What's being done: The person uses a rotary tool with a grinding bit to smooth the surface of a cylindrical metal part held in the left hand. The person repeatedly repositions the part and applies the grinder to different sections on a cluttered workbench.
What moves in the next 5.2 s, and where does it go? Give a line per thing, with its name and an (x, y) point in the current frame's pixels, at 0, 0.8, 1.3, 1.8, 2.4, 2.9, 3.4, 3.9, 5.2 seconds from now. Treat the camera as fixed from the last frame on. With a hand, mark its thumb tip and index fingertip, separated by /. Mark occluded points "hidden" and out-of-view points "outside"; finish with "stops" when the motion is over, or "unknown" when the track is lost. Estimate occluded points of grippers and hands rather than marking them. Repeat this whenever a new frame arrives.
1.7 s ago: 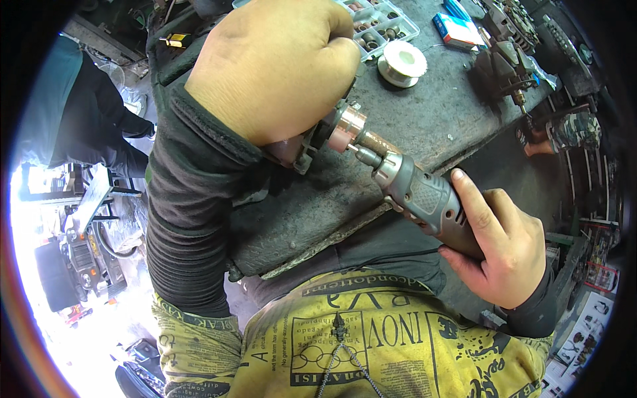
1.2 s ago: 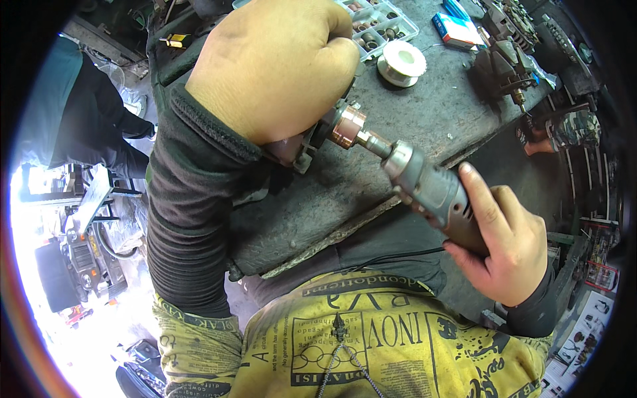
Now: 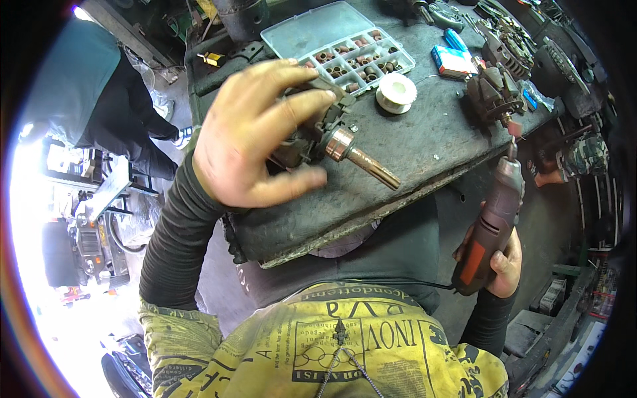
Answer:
gray rotary tool with sanding drum: (498, 214) (477, 241) (481, 234) (441, 228) (436, 232) (426, 232) (416, 244) (424, 232) (436, 215)
metal alternator rotor with copper slip rings: (301, 124) (282, 164) (301, 160) (300, 168) (293, 179) (294, 178) (292, 177) (293, 175) (309, 153)
left hand: (307, 160)/(327, 89) (267, 209)/(326, 142) (287, 214)/(359, 114) (322, 215)/(331, 133) (328, 224)/(307, 156) (335, 261)/(307, 150) (309, 207)/(307, 136) (309, 195)/(311, 129) (318, 118)/(342, 98)
right hand: (496, 257)/(483, 210) (499, 253)/(458, 232) (495, 257)/(463, 223) (433, 275)/(455, 217) (439, 267)/(458, 211) (438, 266)/(452, 211) (429, 274)/(444, 220) (432, 265)/(448, 213) (439, 256)/(463, 197)

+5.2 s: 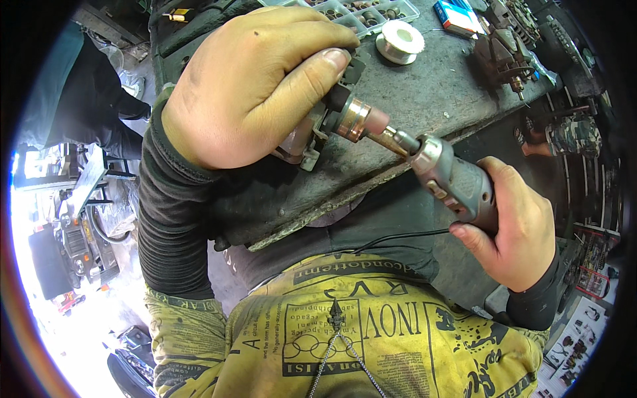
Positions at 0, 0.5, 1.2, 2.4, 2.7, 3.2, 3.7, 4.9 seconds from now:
gray rotary tool with sanding drum: (452, 180) (449, 176) (446, 182) (441, 183) (436, 185) (436, 182) (447, 173) (442, 177)

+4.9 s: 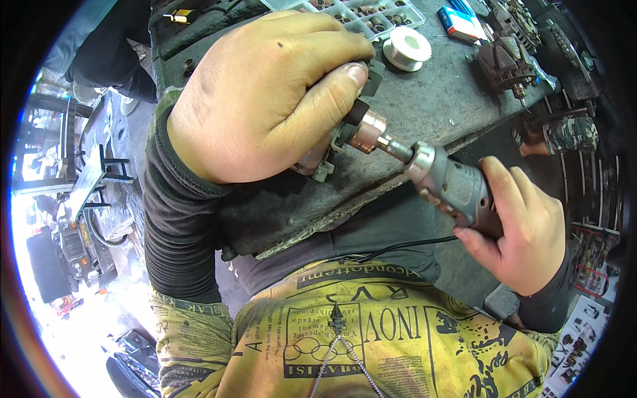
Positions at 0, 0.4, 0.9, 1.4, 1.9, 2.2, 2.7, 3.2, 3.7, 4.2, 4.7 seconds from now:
gray rotary tool with sanding drum: (448, 185) (453, 178) (444, 195) (458, 190) (467, 183) (466, 178) (462, 180) (457, 189) (451, 190) (445, 192) (449, 185)
metal alternator rotor with copper slip rings: (318, 107) (318, 106) (317, 110) (324, 113) (324, 109) (325, 106) (326, 108) (320, 105) (324, 98) stops
left hand: (328, 68)/(343, 45) (318, 70)/(337, 45) (342, 71)/(364, 48) (346, 69)/(355, 43) (361, 93)/(374, 43) (359, 92)/(366, 41) (365, 75)/(371, 41) (373, 63)/(377, 42) (364, 54)/(370, 43) (362, 46)/(363, 41) (361, 47)/(362, 43)
right hand: (460, 232)/(484, 158) (461, 231)/(483, 159) (459, 237)/(487, 164) (465, 228)/(491, 158) (468, 224)/(493, 154) (468, 221)/(493, 150) (463, 223)/(488, 155) (462, 228)/(484, 163) (459, 229)/(480, 165) (456, 228)/(478, 164) (454, 230)/(477, 165)

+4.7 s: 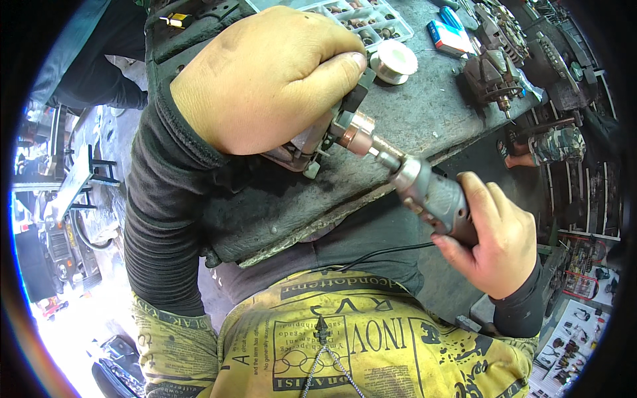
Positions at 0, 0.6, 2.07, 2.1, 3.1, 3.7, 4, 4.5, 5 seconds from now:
gray rotary tool with sanding drum: (432, 196) (481, 212) (468, 206) (463, 204) (434, 194) (434, 195) (432, 198) (441, 193) (443, 194)
metal alternator rotor with copper slip rings: (311, 107) (303, 108) (292, 108) (292, 106) (309, 106) stops
left hand: (348, 60)/(349, 56) (323, 132)/(328, 64) (330, 85)/(334, 58) (333, 82)/(335, 58) (356, 70)/(334, 61) (355, 77)/(335, 64) (349, 88)/(335, 65) (354, 72)/(334, 63) (352, 85)/(337, 67)
right hand: (436, 239)/(460, 176) (490, 234)/(473, 195) (480, 242)/(454, 189) (470, 247)/(453, 190) (435, 238)/(453, 173) (440, 239)/(457, 175) (439, 240)/(456, 175) (442, 243)/(459, 177) (445, 243)/(464, 175)

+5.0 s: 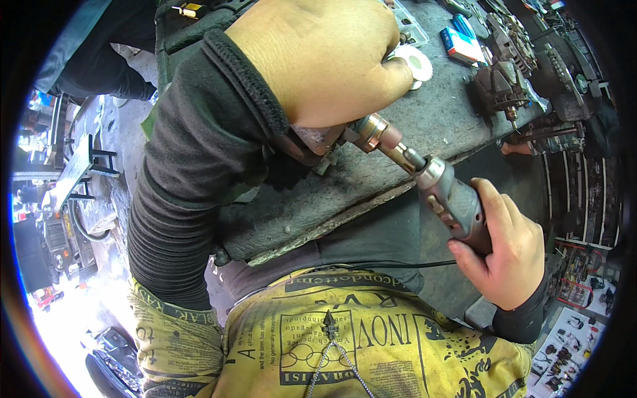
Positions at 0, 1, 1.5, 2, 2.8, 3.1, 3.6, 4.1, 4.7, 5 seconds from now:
gray rotary tool with sanding drum: (451, 199) (442, 207) (443, 202) (450, 193) (443, 199) (444, 197) (440, 191) (431, 200) (435, 191) (435, 189)
left hand: (375, 90)/(360, 70) (373, 83)/(355, 69) (376, 91)/(357, 73) (369, 96)/(358, 72) (378, 79)/(356, 64) (379, 83)/(357, 66) (398, 66)/(369, 62) (399, 67)/(370, 63) (397, 66)/(364, 65) (396, 71)/(365, 67)
right hand: (451, 247)/(473, 182) (451, 245)/(470, 183) (449, 244)/(468, 180) (449, 242)/(470, 176) (446, 245)/(466, 180) (447, 246)/(468, 180) (449, 238)/(467, 171) (448, 238)/(464, 172) stops

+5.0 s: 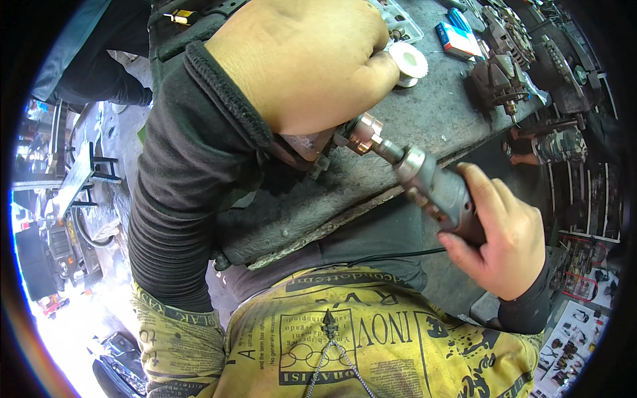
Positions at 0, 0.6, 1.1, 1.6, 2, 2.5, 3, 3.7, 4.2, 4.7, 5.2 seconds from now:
gray rotary tool with sanding drum: (434, 188) (432, 188) (433, 191) (432, 199) (432, 200) (433, 195) (430, 198) (435, 191) (433, 196) (419, 200) (419, 209)
metal alternator rotor with copper slip rings: (318, 111) (320, 111) (320, 111) (320, 111) (320, 111) (320, 111) (317, 110) (315, 109) (312, 108) (308, 110) (301, 124)
left hand: (387, 70)/(356, 67) (389, 73)/(354, 69) (387, 69)/(356, 64) (386, 67)/(353, 66) (389, 65)/(353, 64) (386, 65)/(354, 68) (383, 62)/(360, 48) (375, 62)/(353, 47) (371, 61)/(349, 52) (364, 61)/(343, 54) (332, 92)/(335, 68)
right hand: (446, 236)/(459, 168) (443, 236)/(456, 169) (441, 241)/(457, 173) (445, 250)/(458, 178) (440, 245)/(457, 179) (441, 247)/(458, 178) (439, 245)/(455, 178) (440, 239)/(459, 173) (438, 243)/(456, 179) (446, 246)/(457, 174) (442, 255)/(454, 182)

